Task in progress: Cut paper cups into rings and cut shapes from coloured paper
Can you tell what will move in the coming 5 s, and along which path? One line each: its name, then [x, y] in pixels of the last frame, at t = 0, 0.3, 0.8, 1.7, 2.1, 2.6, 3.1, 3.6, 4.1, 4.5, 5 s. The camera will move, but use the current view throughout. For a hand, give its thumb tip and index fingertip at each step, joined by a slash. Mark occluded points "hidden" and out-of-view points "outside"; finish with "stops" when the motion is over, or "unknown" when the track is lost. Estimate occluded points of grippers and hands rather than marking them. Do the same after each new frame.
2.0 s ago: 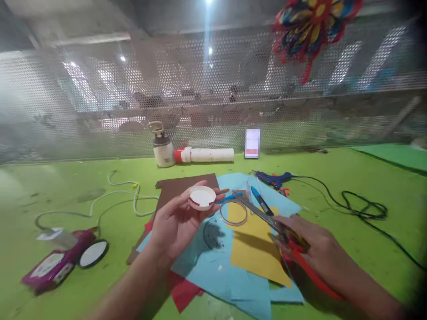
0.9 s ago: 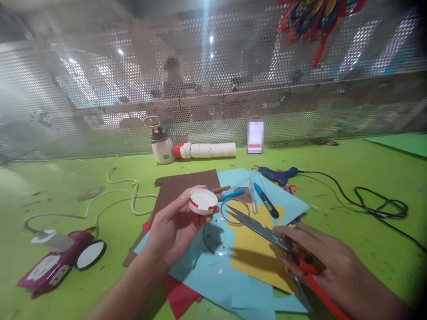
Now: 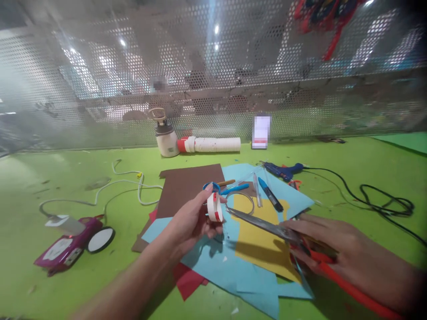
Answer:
left hand: [213, 185]/[226, 200] [215, 187]/[226, 205] [215, 188]/[226, 207] [218, 190]/[227, 209] [218, 189]/[225, 211] [218, 189]/[225, 211] [219, 189]/[226, 209] [220, 191]/[225, 213] [220, 190]/[224, 212] [219, 190]/[223, 211] [220, 190]/[220, 211]

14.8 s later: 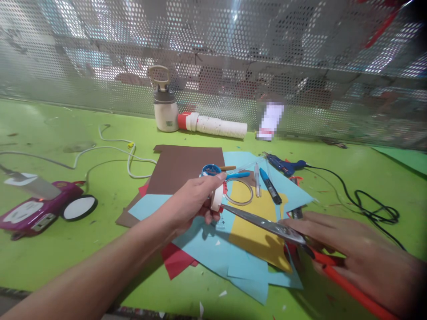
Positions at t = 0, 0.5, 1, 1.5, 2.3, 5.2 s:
white paper cup base with red tabs: [218, 198] [218, 199] [218, 202] [217, 196] [214, 168] [226, 184]
large red-handled scissors: [296, 236] [299, 238] [301, 238] [306, 225] hidden hidden
left hand: [227, 174]/[227, 194] [228, 175]/[226, 197] [230, 179]/[231, 200] [225, 173]/[232, 193] [202, 157]/[217, 145] [221, 191]/[232, 168]
right hand: [307, 251]/[280, 230] [308, 256]/[283, 232] [317, 250]/[286, 233] [318, 235]/[290, 216] unknown

